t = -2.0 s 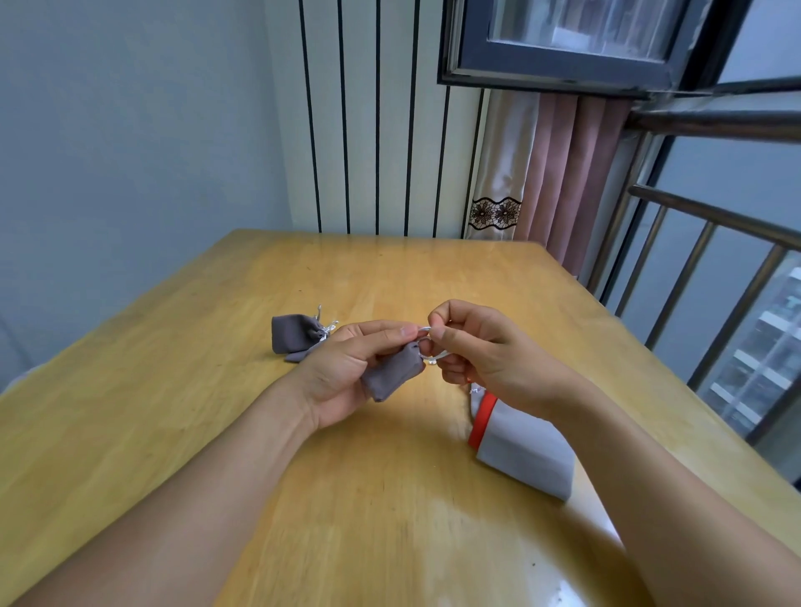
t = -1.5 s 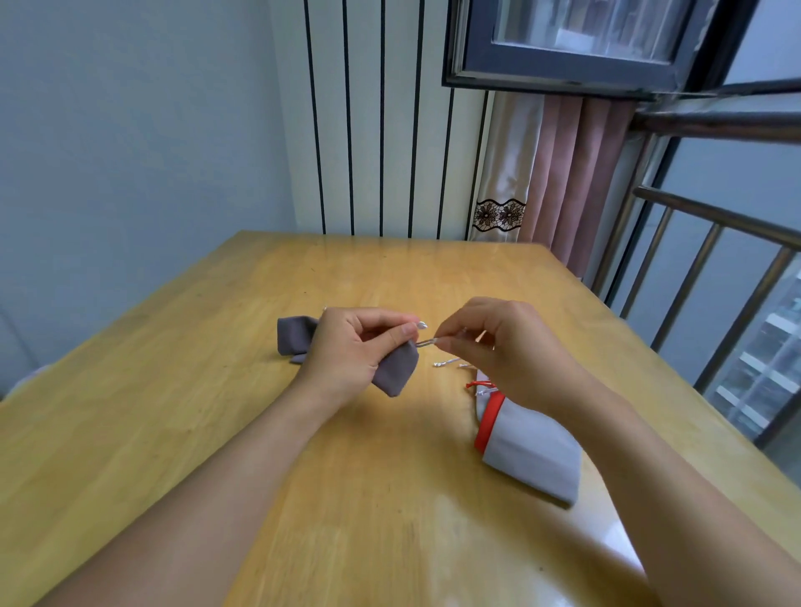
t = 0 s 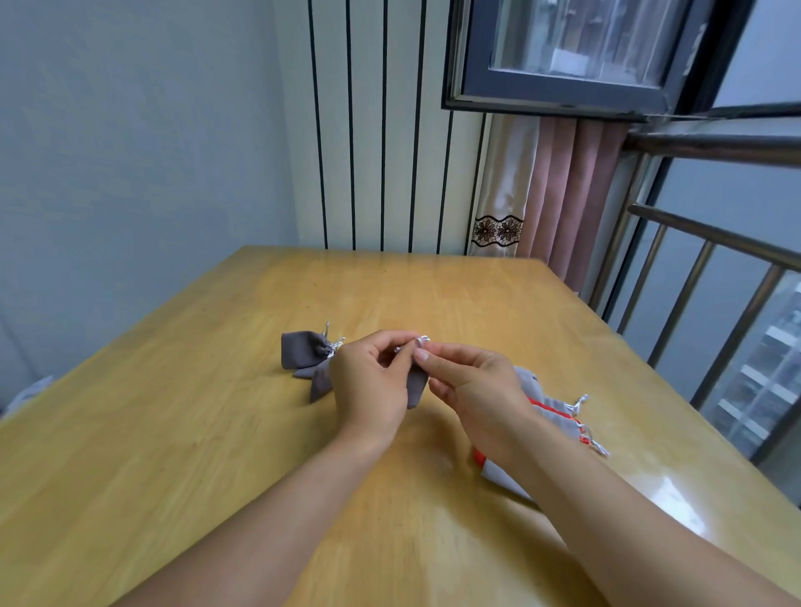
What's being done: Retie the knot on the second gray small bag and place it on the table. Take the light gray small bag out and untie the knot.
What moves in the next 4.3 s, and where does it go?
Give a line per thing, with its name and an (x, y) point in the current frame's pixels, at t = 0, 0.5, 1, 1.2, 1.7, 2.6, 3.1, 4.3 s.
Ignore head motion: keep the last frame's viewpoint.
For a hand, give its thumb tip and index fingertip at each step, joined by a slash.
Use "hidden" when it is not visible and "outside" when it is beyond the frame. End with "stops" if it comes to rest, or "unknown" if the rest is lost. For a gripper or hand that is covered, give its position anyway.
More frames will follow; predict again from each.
small dark gray drawstring bag: (417, 384) (427, 382) (422, 385) (419, 390) (442, 388) (417, 370) (438, 339) (366, 363)
light gray drawstring bag: (506, 477) (506, 477) (506, 477) (506, 477) (506, 477) (506, 477) (506, 477) (530, 459)
left hand: (413, 340)/(425, 334) (419, 343)/(422, 334) (420, 342)/(426, 335) (422, 343)/(414, 330) (440, 361)/(438, 339) (385, 323)/(395, 330) (383, 324)/(404, 336) (482, 417)/(465, 365)
right hand: (419, 355)/(413, 352) (424, 350)/(434, 323) (422, 345)/(412, 340) (426, 343)/(418, 349) (437, 345)/(429, 346) (429, 344)/(426, 342) (449, 334)/(443, 333) (480, 411)/(488, 396)

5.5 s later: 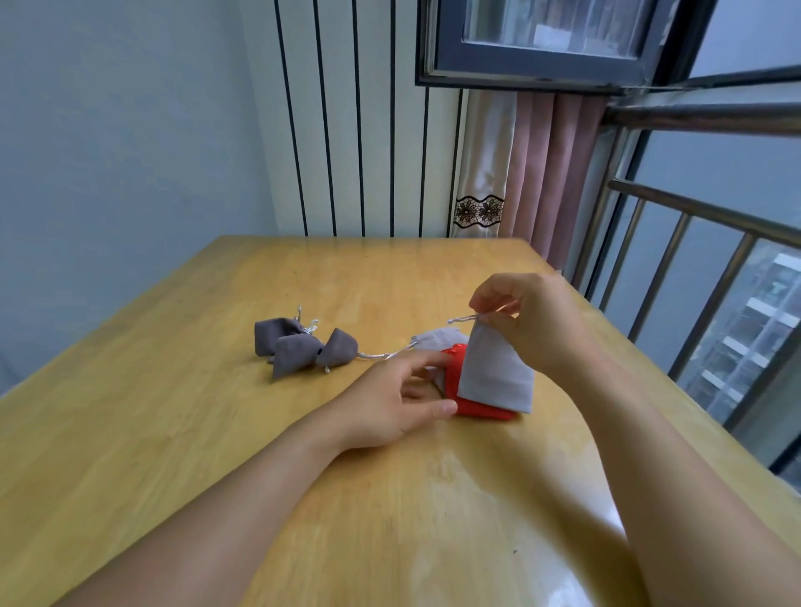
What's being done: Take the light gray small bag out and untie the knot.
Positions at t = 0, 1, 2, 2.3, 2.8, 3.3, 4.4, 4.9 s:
light gray drawstring bag: (496, 372) (392, 354) (411, 365) (442, 366) (427, 337) (404, 318) (411, 398) (415, 391)
red drawstring bag: (461, 390) (494, 371) (488, 380) stops
left hand: (456, 403)/(458, 356) (377, 320)/(385, 316) (378, 338)/(380, 318) (401, 364)/(425, 348) (366, 295)/(376, 314) (328, 276)/(338, 298) (410, 318)/(420, 343) (401, 313)/(411, 337)
right hand: (489, 318)/(475, 306) (469, 370)/(464, 337) (449, 321)/(445, 344) (448, 303)/(465, 328) (473, 292)/(489, 312) (479, 278)/(494, 299) (418, 315)/(402, 309) (424, 308)/(415, 313)

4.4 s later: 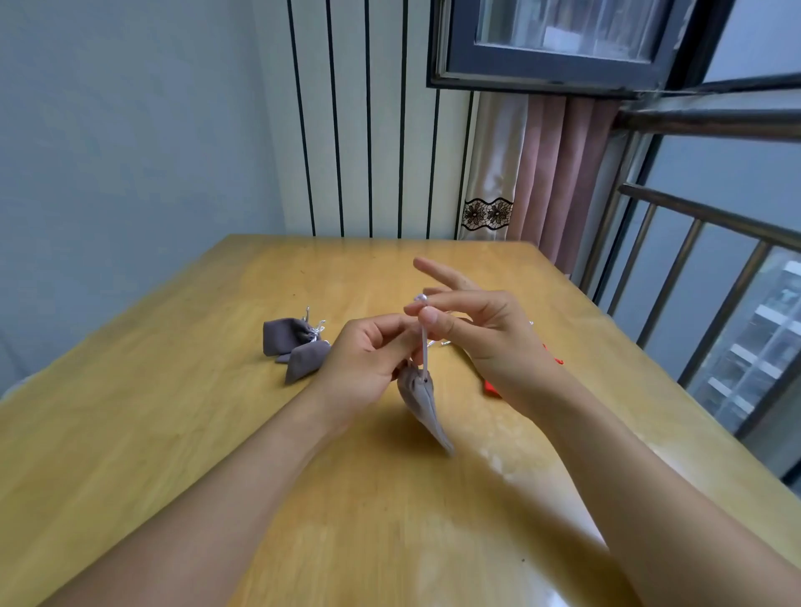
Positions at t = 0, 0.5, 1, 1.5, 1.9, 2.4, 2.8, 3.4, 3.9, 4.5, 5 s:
light gray drawstring bag: (422, 403) (426, 395) (410, 384) (403, 368) (406, 369) (419, 384) (421, 343) (435, 395) (434, 378) (431, 375) (429, 399)
left hand: (420, 322)/(429, 347) (411, 316)/(420, 341) (397, 306)/(409, 313) (418, 335)/(416, 325) (391, 319)/(397, 301) (413, 325)/(418, 308) (354, 280)/(381, 294) (405, 360)/(400, 353) (420, 347)/(418, 367) (417, 343)/(427, 345) (416, 352)/(432, 361)
right hand: (429, 319)/(413, 313) (434, 312)/(425, 317) (420, 334)/(411, 314) (414, 352)/(414, 353) (408, 347)/(402, 353) (428, 318)/(416, 332) (472, 286)/(490, 312) (408, 370)/(425, 359) (427, 351)/(450, 371) (436, 347)/(434, 356) (423, 354)/(424, 349)

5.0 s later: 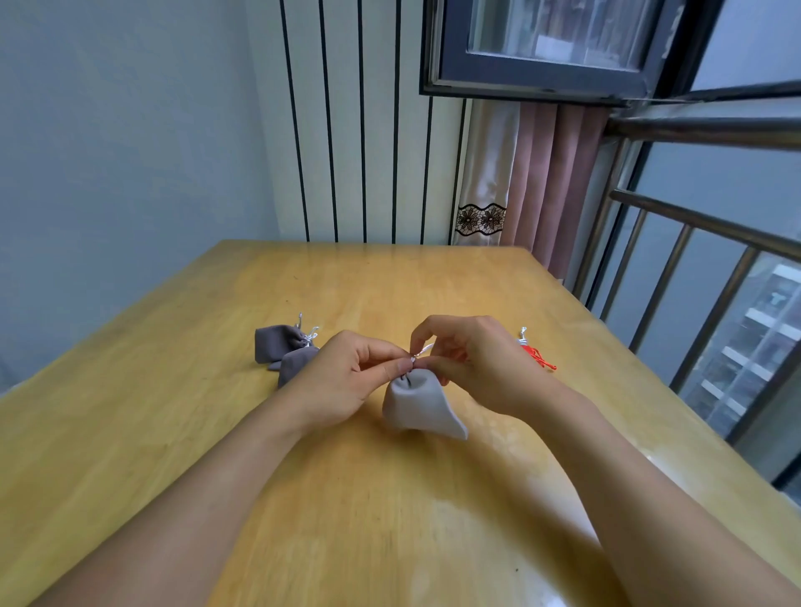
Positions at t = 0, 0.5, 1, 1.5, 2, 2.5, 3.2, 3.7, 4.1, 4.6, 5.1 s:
light gray drawstring bag: (422, 405) (413, 410) (405, 401) (410, 402) (431, 407) (418, 391) (421, 385) (413, 395) (421, 396) (419, 385) (415, 381)
left hand: (409, 359)/(424, 367) (412, 365)/(421, 372) (402, 349)/(406, 336) (403, 360)/(415, 339) (419, 354)/(415, 324) (408, 342)/(415, 338) (406, 334)/(406, 329) (404, 341)/(412, 330) (412, 346)/(413, 345) (398, 340)/(395, 341) (400, 337)/(396, 329)
right hand: (415, 360)/(417, 355) (418, 364)/(419, 363) (417, 350)/(423, 354) (408, 364)/(402, 366) (423, 352)/(425, 350) (413, 349)/(412, 353) (414, 345)/(405, 351) (418, 324)/(407, 357) (416, 341)/(426, 364) (423, 338)/(423, 349) (424, 332)/(417, 345)

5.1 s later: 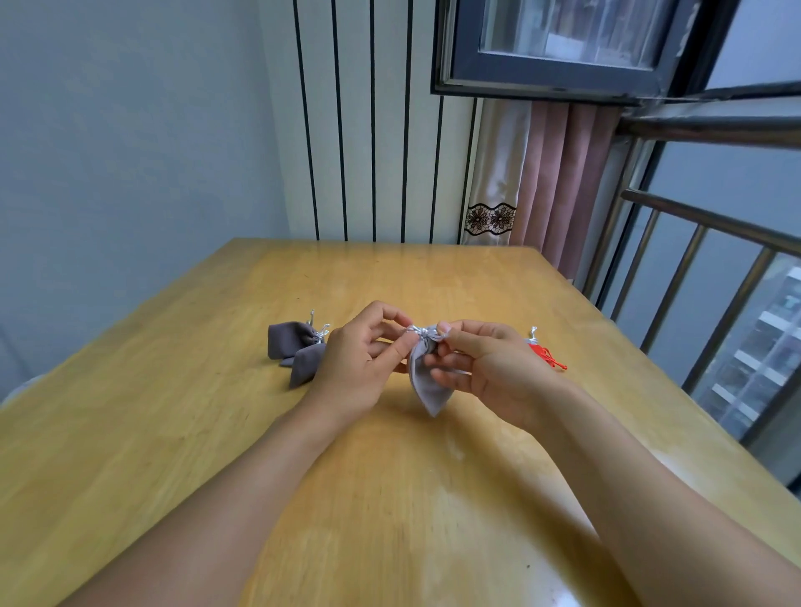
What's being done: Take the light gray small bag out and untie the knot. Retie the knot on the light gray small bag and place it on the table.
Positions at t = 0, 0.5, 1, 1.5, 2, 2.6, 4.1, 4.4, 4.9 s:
light gray drawstring bag: (428, 378) (423, 369) (397, 359) (372, 367) (329, 353) stops
red drawstring bag: (541, 354) (541, 354) (541, 354) (522, 381) (452, 395) (429, 376) (395, 376) (427, 411) (424, 406)
left hand: (412, 335)/(408, 327) (402, 324)/(405, 326) (380, 335)/(376, 314) (353, 349)/(349, 296) (443, 345)/(433, 326) (396, 345)/(390, 357) (403, 309)/(412, 310) (437, 337)/(445, 345) (422, 332)/(429, 350)
right hand: (436, 330)/(429, 342) (443, 325)/(443, 340) (476, 323)/(487, 318) (504, 368)/(514, 349) (442, 361)/(450, 348) (473, 329)/(471, 330) (436, 324)/(428, 321) (435, 321)/(427, 315) (441, 332)/(433, 318)

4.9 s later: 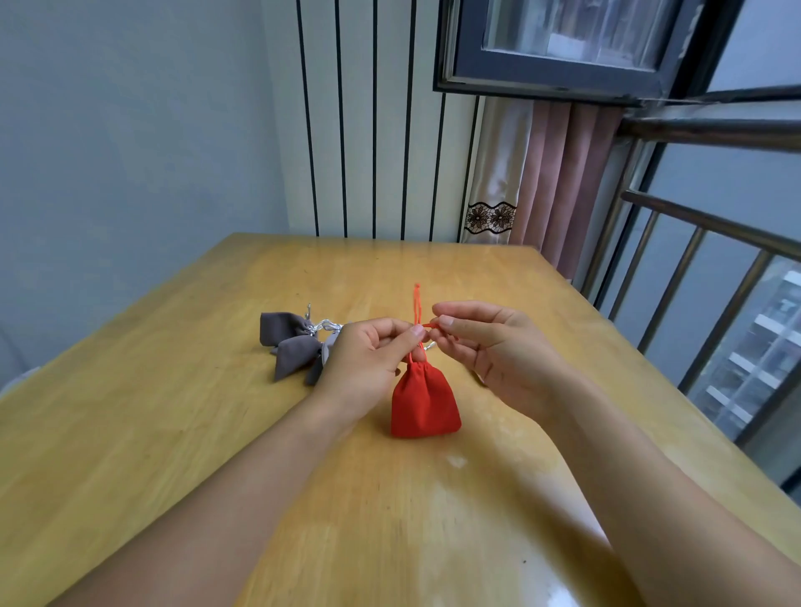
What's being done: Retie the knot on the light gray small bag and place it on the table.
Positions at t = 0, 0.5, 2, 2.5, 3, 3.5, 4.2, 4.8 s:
red drawstring bag: (424, 402) (427, 406) (412, 384) (427, 359) (427, 378) (422, 382) (411, 376) (400, 399)
left hand: (422, 329)/(429, 347) (419, 331)/(432, 336) (415, 326)/(415, 308) (383, 287)/(387, 323) (427, 331)/(411, 362) (405, 331)/(389, 367) (407, 319)/(423, 338) (409, 332)/(423, 347)
right hand: (441, 330)/(433, 315) (422, 354)/(422, 332) (431, 329)/(424, 342) (471, 293)/(486, 313) (449, 308)/(473, 328) (429, 332)/(435, 333) (430, 331)/(432, 355) (431, 345)/(433, 334)

